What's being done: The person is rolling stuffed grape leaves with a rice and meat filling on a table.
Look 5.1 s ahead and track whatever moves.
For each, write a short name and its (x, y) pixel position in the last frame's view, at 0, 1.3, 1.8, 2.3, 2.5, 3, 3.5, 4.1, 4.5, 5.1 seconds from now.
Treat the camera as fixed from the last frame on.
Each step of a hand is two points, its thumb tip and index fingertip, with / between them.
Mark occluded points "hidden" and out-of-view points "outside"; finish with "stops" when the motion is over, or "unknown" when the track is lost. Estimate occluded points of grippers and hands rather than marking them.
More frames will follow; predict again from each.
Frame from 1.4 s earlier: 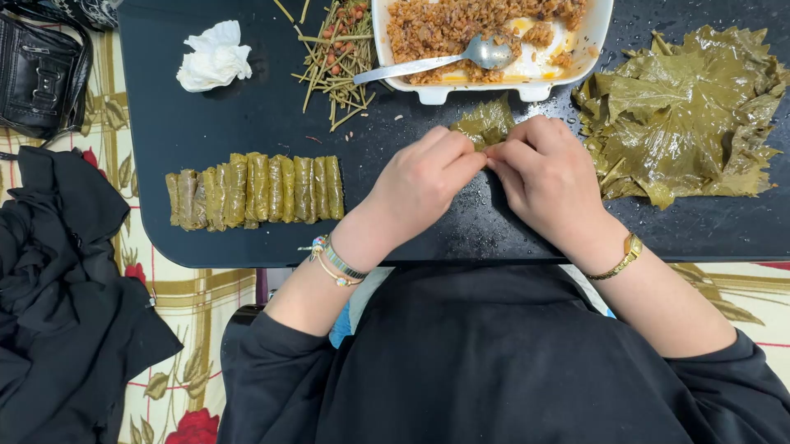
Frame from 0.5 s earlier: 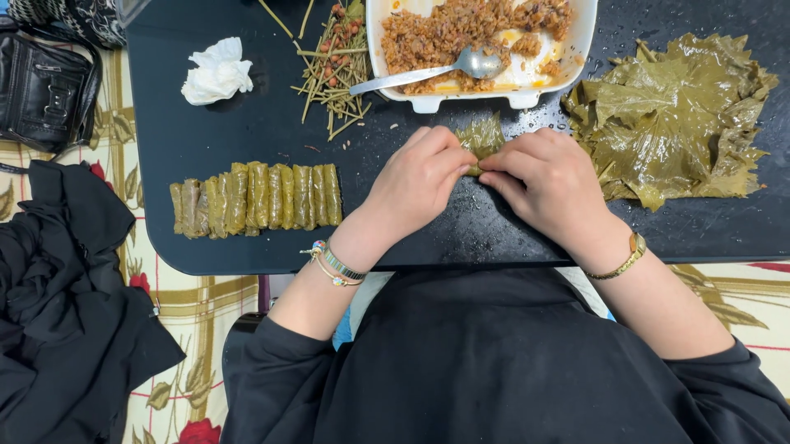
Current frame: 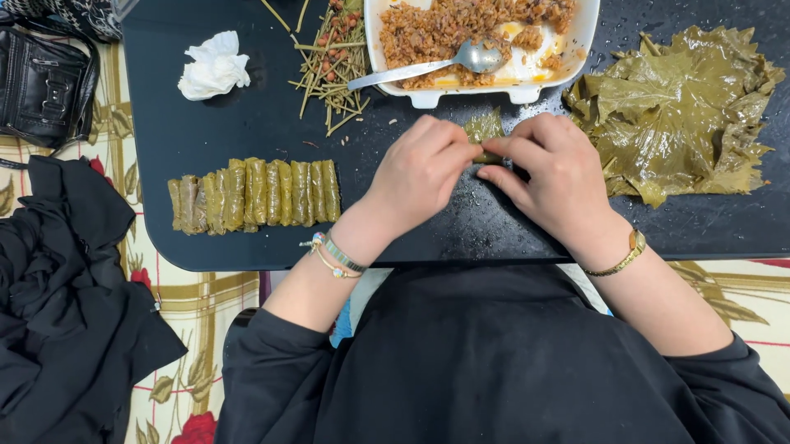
stuffed grape leaf roll: (484, 142) (486, 146) (487, 166) (484, 171) (485, 170) (488, 172) (492, 173) (490, 163) (495, 157) (494, 152)
left hand: (466, 163)/(475, 152) (472, 172)/(481, 158) (470, 191)/(478, 183) (467, 196)/(468, 189) (466, 195)/(468, 190) (462, 192)/(472, 184) (469, 182)/(479, 174) (474, 182)/(475, 174) (483, 174)/(484, 164) (475, 161)/(477, 159)
right hand: (486, 174)/(492, 148) (520, 149)/(517, 139) (508, 172)/(523, 148) (502, 174)/(521, 145) (492, 173)/(518, 139) (505, 150)/(518, 133) (487, 196)/(503, 181) (492, 181)/(506, 170) (502, 176)/(502, 161) (557, 144)/(555, 131)

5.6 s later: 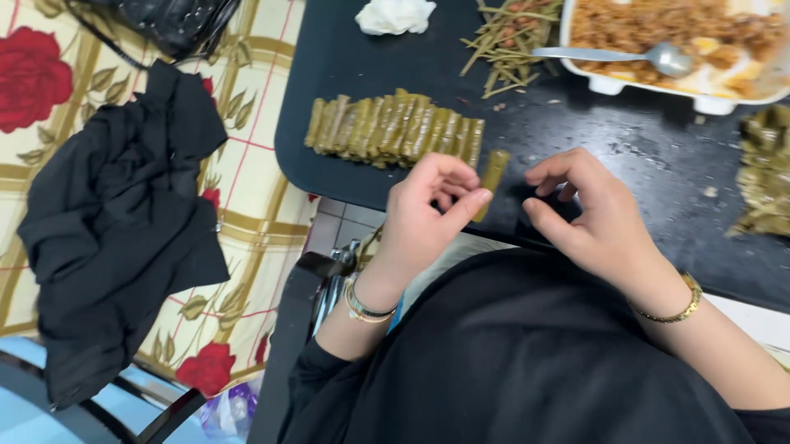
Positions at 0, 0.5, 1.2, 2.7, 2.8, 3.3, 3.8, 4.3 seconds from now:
stuffed grape leaf roll: (491, 180) (460, 147) (471, 155) stops
stack of grape leaves: (765, 170) (765, 170) (765, 170) outside (786, 190) (784, 191) outside outside
left hand: (486, 195)/(469, 175) (443, 165)/(444, 166) (769, 208)/outside outside outside outside outside outside
right hand: (531, 205)/(537, 179) (481, 205)/(482, 174) outside outside outside outside outside outside

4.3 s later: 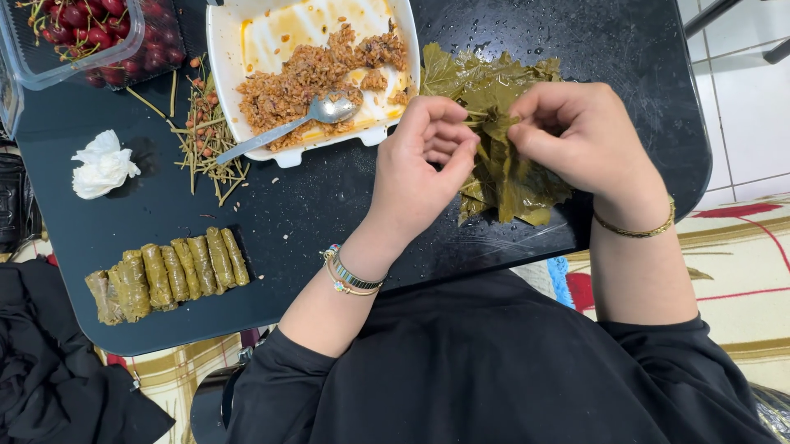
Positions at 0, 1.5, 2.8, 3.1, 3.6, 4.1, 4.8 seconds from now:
single grape leaf: hidden hidden (495, 131) (450, 188) (331, 263) (355, 264) (343, 225)
stack of grape leaves: (504, 142) (516, 134) (464, 167) stops
thin grape leaf stem: hidden hidden (419, 105) (386, 200) (325, 249) (318, 258) hidden
left hand: (471, 144)/(461, 115) (506, 134)/(491, 124) (434, 112)/(423, 110) (403, 200)/(395, 193) (309, 262)/(295, 258) (322, 268)/(303, 266) (282, 208)/(247, 175)
right hand: (516, 133)/(514, 131) (554, 105)/(555, 88) (582, 84)/(536, 68) (460, 230)/(467, 152) (348, 242)/(340, 237) (352, 240)/(349, 238) (357, 235)/(333, 191)

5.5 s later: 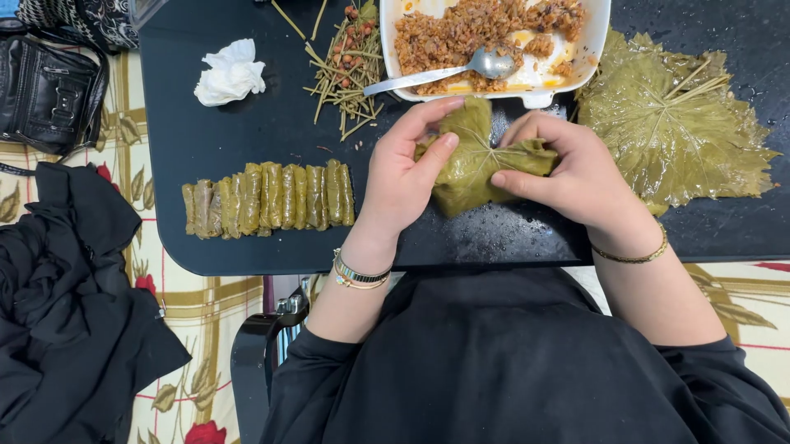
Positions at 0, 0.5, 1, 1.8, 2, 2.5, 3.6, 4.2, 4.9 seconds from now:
single grape leaf: (481, 158) (473, 136) (470, 165) (467, 154) stops
metal spoon: (452, 70) (452, 70) (452, 70) (452, 70) (452, 70) (452, 70) (442, 47) (495, 70) (419, 162)
left hand: (455, 140)/(460, 102) (483, 165)/(473, 124) (438, 147)/(446, 127) (428, 201)/(448, 189) (432, 211)/(438, 197) (452, 213)/(442, 179) (405, 105)/(408, 85) (453, 90)/(459, 82) (392, 161)/(397, 160)
right hand: (497, 184)/(515, 165) (513, 164)/(490, 136) (509, 176)/(506, 162) (506, 200)/(499, 192) (497, 204)/(504, 197) (512, 190)/(522, 161) (522, 118)/(519, 88) (527, 119)/(537, 68) (467, 179)/(450, 158)

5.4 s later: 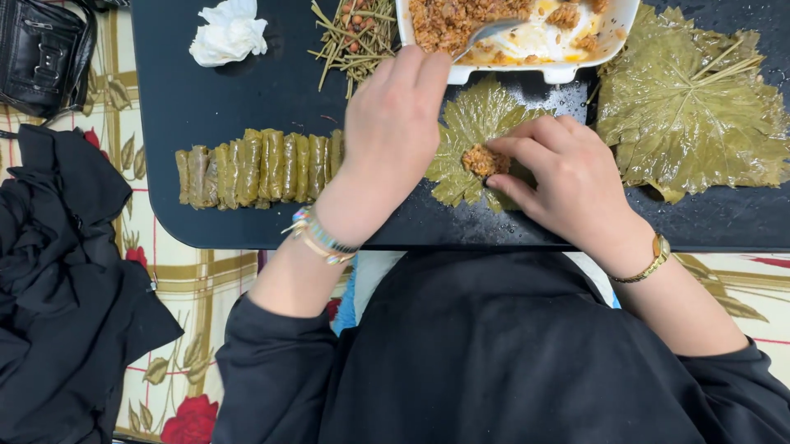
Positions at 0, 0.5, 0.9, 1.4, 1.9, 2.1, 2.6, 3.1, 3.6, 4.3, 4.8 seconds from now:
single grape leaf: (481, 141) (481, 141) (481, 141) (481, 141) (481, 141) (487, 138) (488, 133) (490, 129) (498, 122) (491, 124) (490, 123)
left hand: (427, 93)/(439, 75) (480, 181)/(481, 148) (472, 178)/(479, 150) (475, 177)/(475, 160) (456, 169)/(458, 154) (462, 207)/(458, 190) (457, 195)/(476, 169) (474, 174)/(487, 157) (476, 139)/(481, 139) (468, 133)/(458, 118) (480, 173)/(494, 146)
right hand: (495, 181)/(496, 148) (492, 174)/(496, 153) (492, 179)/(495, 150) (494, 179)/(500, 164) (516, 177)/(523, 161) (518, 208)/(521, 192) (524, 176)/(516, 163) (520, 166)/(515, 166) (540, 116)/(534, 103) (498, 167)/(498, 151) (517, 166)/(510, 142)

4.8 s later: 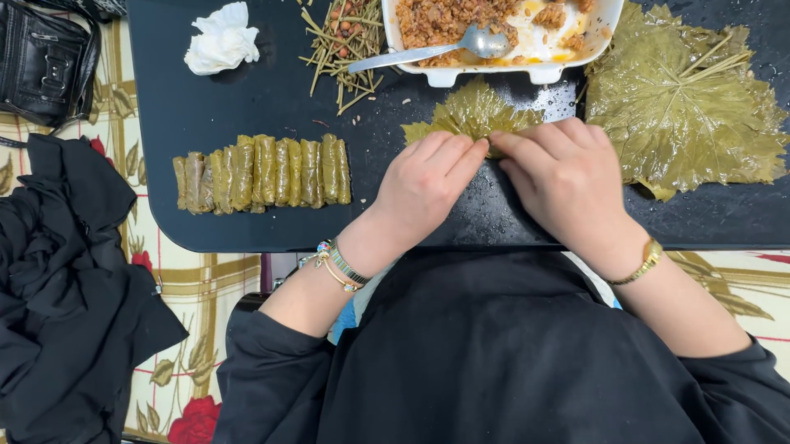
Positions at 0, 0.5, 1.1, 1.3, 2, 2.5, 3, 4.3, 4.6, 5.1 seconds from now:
single grape leaf: (476, 121) (480, 120) (469, 119) (463, 117) (472, 111) (487, 112) (490, 110) (483, 134) (479, 123) (490, 132)
left hand: (469, 171)/(481, 143) (476, 169)/(495, 135) (464, 161)/(475, 139) (433, 161)/(438, 146) (440, 144)/(439, 137) (460, 121)/(467, 100) (475, 150)/(477, 126) (469, 145)/(476, 137) (477, 169)/(492, 153) (474, 158)/(489, 143)
right hand: (504, 163)/(497, 140) (529, 149)/(530, 150) (493, 145)/(510, 133) (472, 160)/(480, 146) (489, 159)/(452, 138) (498, 154)/(498, 144) (502, 147)/(504, 138) (505, 147)/(503, 141) (504, 144)/(505, 130) (525, 137)/(537, 112)

